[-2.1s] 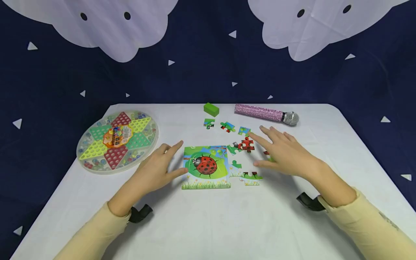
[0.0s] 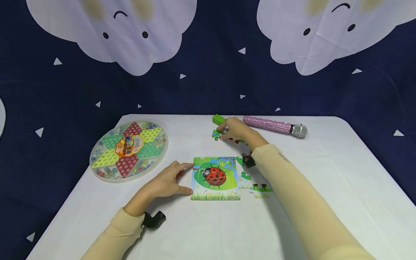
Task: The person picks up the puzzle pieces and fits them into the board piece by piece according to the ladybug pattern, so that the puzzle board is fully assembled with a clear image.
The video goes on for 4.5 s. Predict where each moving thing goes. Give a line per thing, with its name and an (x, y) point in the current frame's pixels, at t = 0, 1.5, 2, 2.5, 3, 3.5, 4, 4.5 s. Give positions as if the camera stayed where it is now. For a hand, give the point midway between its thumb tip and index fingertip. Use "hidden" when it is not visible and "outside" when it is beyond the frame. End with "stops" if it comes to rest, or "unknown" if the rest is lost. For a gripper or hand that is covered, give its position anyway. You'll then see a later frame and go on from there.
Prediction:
green corner puzzle piece with ladybug eye: (217, 134) (214, 148) (211, 158) (206, 167) (203, 168) (203, 167) (201, 166) (202, 164)
right hand: (219, 134) (217, 147) (213, 158) (208, 166) (203, 168) (204, 169) (204, 169) (209, 161)

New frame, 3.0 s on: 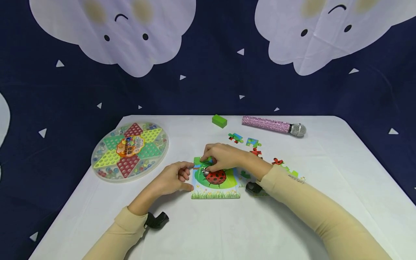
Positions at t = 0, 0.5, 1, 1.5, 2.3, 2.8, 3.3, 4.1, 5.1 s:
right hand: (203, 167) (204, 169) (204, 169) (210, 161) (233, 137) (235, 137) stops

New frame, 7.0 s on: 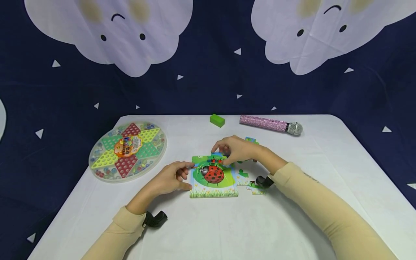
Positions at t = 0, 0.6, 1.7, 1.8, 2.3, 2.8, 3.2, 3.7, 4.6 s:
right hand: (218, 159) (214, 166) (213, 167) (213, 167) (213, 163) (233, 137) (247, 138) (253, 141) (251, 141)

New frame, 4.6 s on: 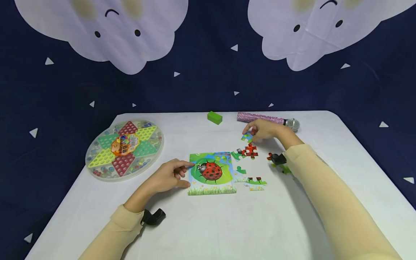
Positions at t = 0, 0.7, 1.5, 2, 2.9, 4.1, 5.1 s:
blue and green corner puzzle piece: (248, 137) (247, 135) (247, 136) (247, 137) (239, 140) (223, 158) (223, 159)
right hand: (249, 138) (247, 137) (249, 137) (249, 138) (240, 141) (224, 159) (223, 162)

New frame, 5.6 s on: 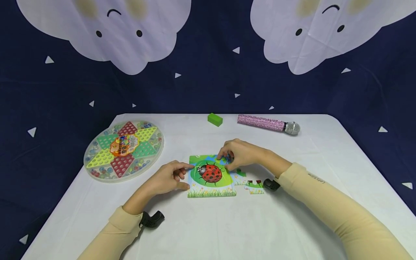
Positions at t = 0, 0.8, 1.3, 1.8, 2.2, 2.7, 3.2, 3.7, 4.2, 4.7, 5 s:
right hand: (223, 165) (223, 166) (222, 161) (233, 144) (239, 144) (244, 146) (247, 147) (242, 156) stops

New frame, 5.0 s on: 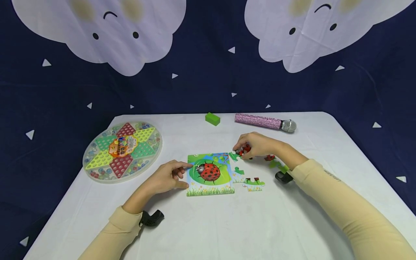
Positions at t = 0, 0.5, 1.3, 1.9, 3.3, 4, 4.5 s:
green puzzle piece with ladybug face: (237, 155) (236, 154) (238, 153) (238, 152) (223, 157) (201, 169) (198, 173)
right hand: (238, 155) (238, 155) (240, 155) (239, 154) (224, 159) (207, 169) (199, 173)

